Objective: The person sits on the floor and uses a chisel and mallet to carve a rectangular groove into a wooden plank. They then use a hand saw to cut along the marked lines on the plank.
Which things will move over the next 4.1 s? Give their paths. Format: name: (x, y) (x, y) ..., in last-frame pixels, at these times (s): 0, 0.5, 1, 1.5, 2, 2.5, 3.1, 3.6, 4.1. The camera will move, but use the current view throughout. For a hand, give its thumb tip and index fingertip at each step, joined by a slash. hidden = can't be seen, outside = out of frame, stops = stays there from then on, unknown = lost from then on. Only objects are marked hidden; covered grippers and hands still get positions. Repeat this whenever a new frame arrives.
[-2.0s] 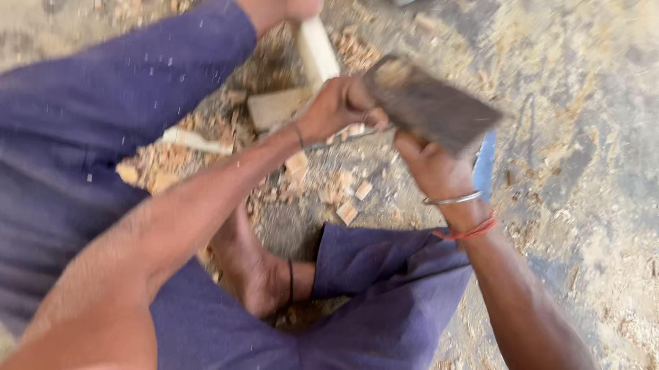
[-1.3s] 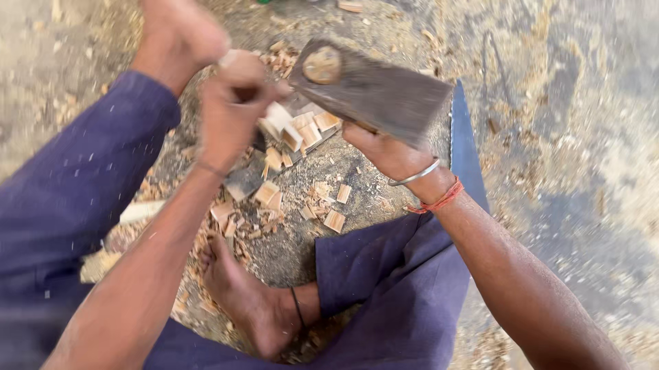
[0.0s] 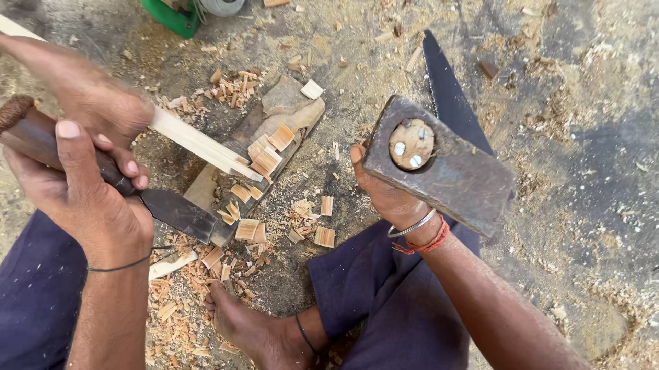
wooden-handled chisel: (118, 175) (76, 185) (41, 321) (67, 283) (90, 250) stops
iron-headed mallet: (438, 164) (443, 171) outside (571, 257) (545, 324) stops
long pale wooden plank with mortises: (170, 125) (170, 125) (170, 125) (170, 125) (170, 125) (170, 125) (145, 103) (157, 106) (121, 86)
left hand: (76, 133)/(46, 124) outside outside (195, 176)/(88, 117) (192, 220)/(168, 210) (179, 193)/(188, 201) (182, 188)/(181, 209) (192, 186)/(186, 207) (142, 169)/(142, 171)
right hand: (354, 151)/(368, 150) (372, 164)/(379, 170) outside (536, 271)/(553, 291) (209, 296)/(196, 298) (280, 197)/(284, 174) (256, 204)/(255, 184) (249, 209)/(236, 175) (248, 195)/(245, 184)

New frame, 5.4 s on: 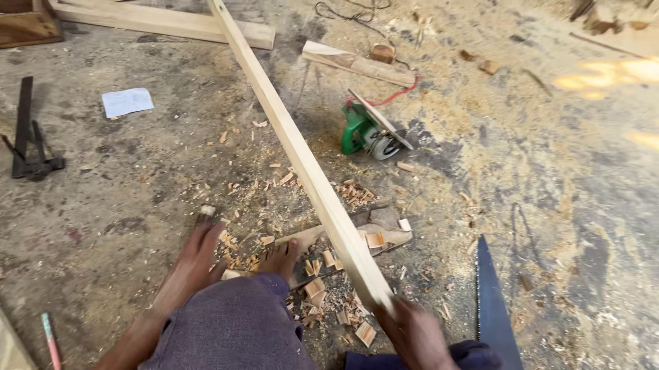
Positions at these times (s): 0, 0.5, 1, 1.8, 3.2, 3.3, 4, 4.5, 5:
long pale wooden plank with mortises: (293, 144) (366, 214) (480, 228) (263, 67) (304, 214) (310, 199) (317, 186) (340, 202) (381, 185)
weathered wooden support block: (345, 242) (345, 242) (345, 242) (345, 242) (345, 242) (345, 242) (345, 242) (324, 252) (392, 249)
small square striped wood offcut: hidden hidden hidden hidden hidden hidden (370, 225) (370, 225) (376, 197)
left hand: (233, 258)/(225, 220) (341, 194)/(363, 182) (428, 221)/(432, 190) (293, 229)/(274, 223) (255, 188)/(257, 188) (268, 202)/(269, 201) (314, 295)/(290, 253) (308, 292)/(303, 234) (388, 258)/(370, 249)

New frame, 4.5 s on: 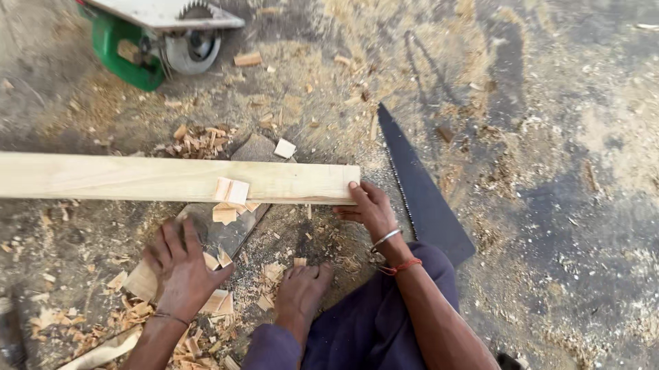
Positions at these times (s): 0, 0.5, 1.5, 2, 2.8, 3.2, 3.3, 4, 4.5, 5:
long pale wooden plank with mortises: (175, 179) (192, 142) (212, 126) (220, 128) (164, 126) stops
hand saw with dark blade: (424, 195) (424, 195) (424, 195) (424, 195) (448, 198) outside hidden (455, 206) (426, 166) (415, 165)
weathered wooden support block: (218, 226) (278, 193) (329, 155) (324, 154) (335, 179) stops
small square striped wood offcut: (232, 190) (206, 156) (271, 123) (268, 122) (268, 107) stops
left hand: (233, 269)/(184, 218) (283, 205)/(268, 191) (357, 204)/(316, 180) (353, 198)/(320, 181) (146, 240)/(138, 217) outside outside (349, 123)/(343, 78) (371, 143)/(370, 70) (372, 134)/(374, 75)
right hand: (356, 184)/(349, 185) (375, 141)/(365, 143) (408, 113)/(395, 123) (407, 139)/(399, 135) (454, 243)/(461, 244) outside outside (416, 269)/(413, 272) (407, 247)/(404, 243) (405, 236)/(398, 233)

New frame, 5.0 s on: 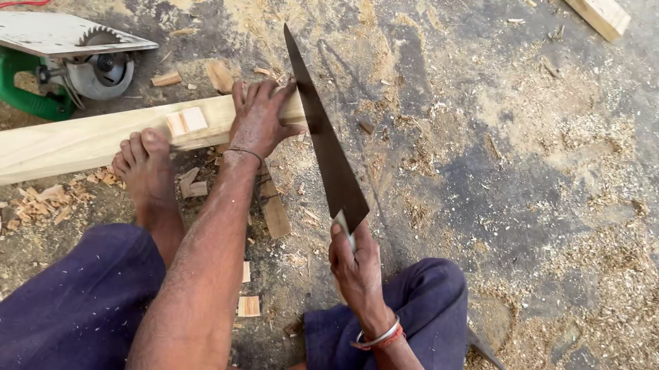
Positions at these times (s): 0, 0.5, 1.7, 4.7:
hand saw with dark blade: (329, 154) (323, 106) (319, 100) (318, 100)
left hand: (302, 136)/(293, 82) (304, 136)/(295, 83) (300, 131)/(292, 78) (288, 119)/(289, 69)
right hand: (338, 222)/(334, 222) (333, 180)/(330, 181) (334, 173)/(332, 168) (337, 173)/(340, 159)

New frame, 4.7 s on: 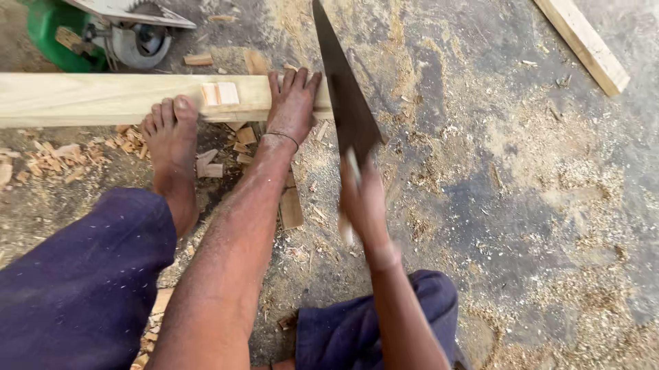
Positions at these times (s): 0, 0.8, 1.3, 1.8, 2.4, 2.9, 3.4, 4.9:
hand saw with dark blade: (350, 103) (349, 114) (345, 93) (358, 139) (384, 228) (351, 130) (345, 88) (348, 90)
right hand: (352, 176)/(355, 164) (352, 202)/(355, 174) (344, 169)/(350, 164) (360, 221)/(367, 200) (388, 317)/(391, 300) (351, 225)/(350, 197) (345, 162)/(346, 152) (348, 164)/(349, 141)

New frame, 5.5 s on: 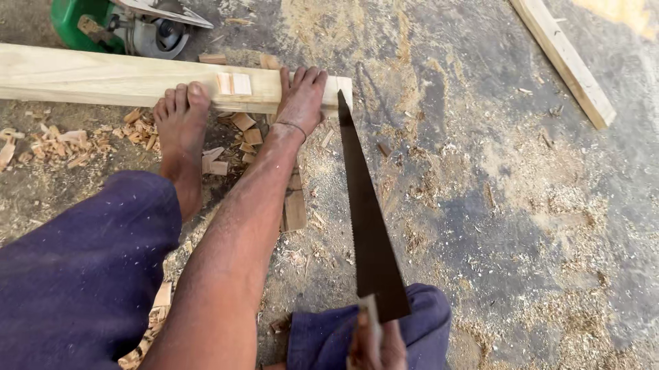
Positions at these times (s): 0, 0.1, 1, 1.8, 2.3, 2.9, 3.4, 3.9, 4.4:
long pale wooden plank with mortises: (173, 79) (173, 79) (173, 79) (173, 79) (180, 77) (189, 91) (189, 91) (189, 89) (179, 90)
hand saw with dark blade: (372, 231) (383, 229) (351, 91) (392, 246) (409, 240) (422, 254) (416, 242) (378, 224) (361, 196)
left hand: (319, 118)/(323, 72) (319, 115)/(324, 70) (318, 115)/(324, 68) (317, 114)/(324, 68) (323, 121)/(311, 88) (305, 107)/(305, 81) (315, 111)/(308, 86) (329, 122)/(326, 83) (304, 116)/(317, 74)
right hand: (385, 317)/(378, 303) (377, 316)/(382, 296) (347, 173)/(356, 153) (378, 319)/(383, 302) (401, 318)/(405, 298) (408, 307)/(406, 301) (400, 306)/(398, 296) (368, 310)/(369, 300) (350, 278)/(356, 255)

